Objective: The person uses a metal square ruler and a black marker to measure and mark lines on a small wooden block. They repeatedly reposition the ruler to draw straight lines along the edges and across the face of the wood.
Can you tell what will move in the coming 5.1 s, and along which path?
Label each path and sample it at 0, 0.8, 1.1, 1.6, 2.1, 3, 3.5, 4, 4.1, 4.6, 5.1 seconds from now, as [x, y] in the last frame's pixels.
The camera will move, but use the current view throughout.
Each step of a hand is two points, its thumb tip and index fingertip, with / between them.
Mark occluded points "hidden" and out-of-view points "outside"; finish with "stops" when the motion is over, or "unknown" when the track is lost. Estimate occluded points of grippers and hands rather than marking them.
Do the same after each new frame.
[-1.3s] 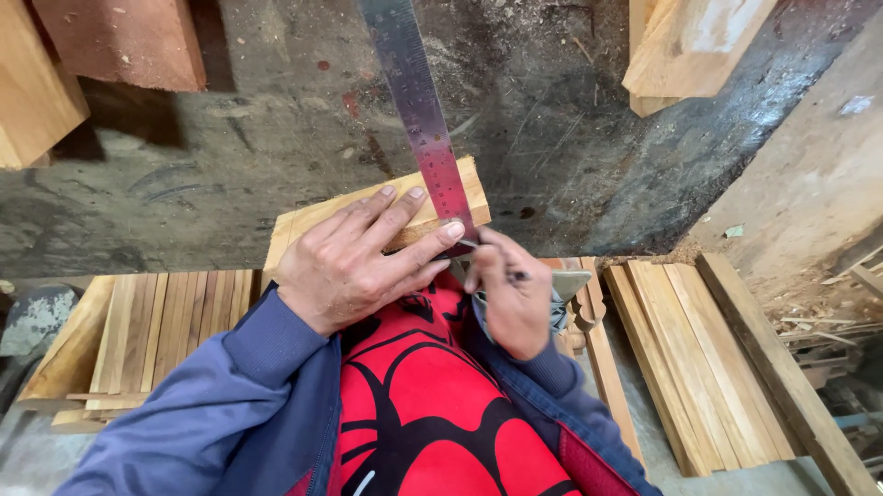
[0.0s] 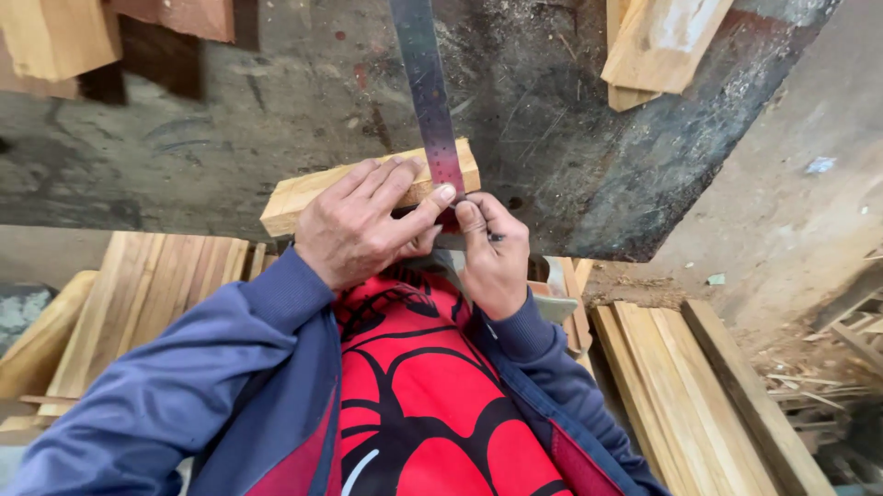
small light wooden block: [370, 189] [382, 199] [381, 200] [381, 200] [433, 188] [396, 194] stops
metal square ruler: [432, 110] [743, 384] [609, 356] [549, 324] [650, 326] [451, 262] [462, 262] stops
black and silver marker pen: [479, 223] [748, 451] [669, 398] [655, 388] [643, 380] [485, 278] [500, 242] stops
left hand: [432, 216]/[451, 190] [370, 193]/[374, 194] [376, 253]/[403, 271] [501, 268]/[500, 258] [462, 228]/[484, 195] [411, 192]/[411, 177] [419, 205]/[420, 185] stops
right hand: [463, 203]/[449, 214] [728, 384]/[756, 383] [627, 349]/[636, 339] [559, 254]/[554, 260] [645, 352]/[609, 341] [473, 258]/[467, 238] [484, 229]/[489, 195] stops

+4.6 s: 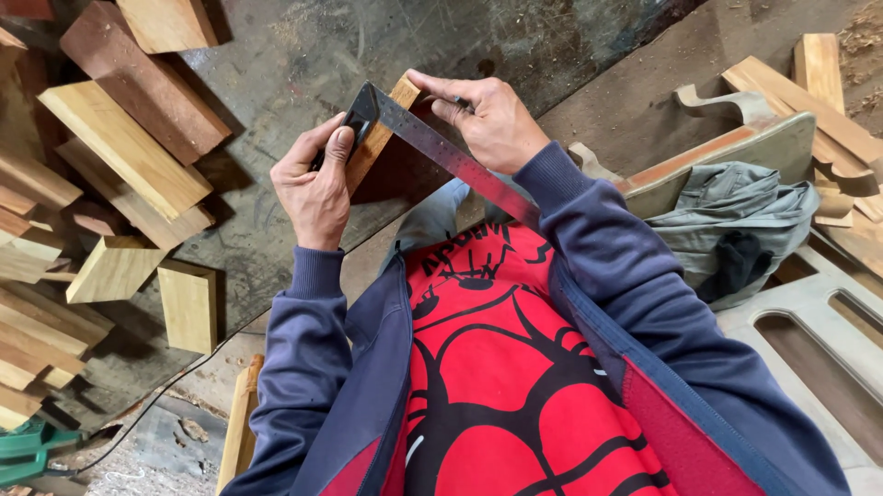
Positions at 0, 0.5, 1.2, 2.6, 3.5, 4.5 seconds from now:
small light wooden block: [371, 142] [372, 144] [370, 144] [358, 152] [393, 171] [402, 157]
metal square ruler: [435, 146] [433, 148] [436, 147] [405, 159] [391, 158] [398, 120]
black and silver marker pen: [459, 103] [458, 104] [439, 98] [447, 124] [455, 108] [460, 104]
left hand: [346, 131]/[345, 118] [345, 132]/[345, 121] [345, 132]/[342, 118] [330, 136]/[321, 123] [328, 144]/[330, 136] [351, 118]/[350, 109]
right hand: [435, 106]/[412, 76] [434, 106]/[411, 77] [420, 94]/[414, 86] [436, 84]/[443, 101] [438, 122]/[435, 95] [434, 110]/[434, 94]

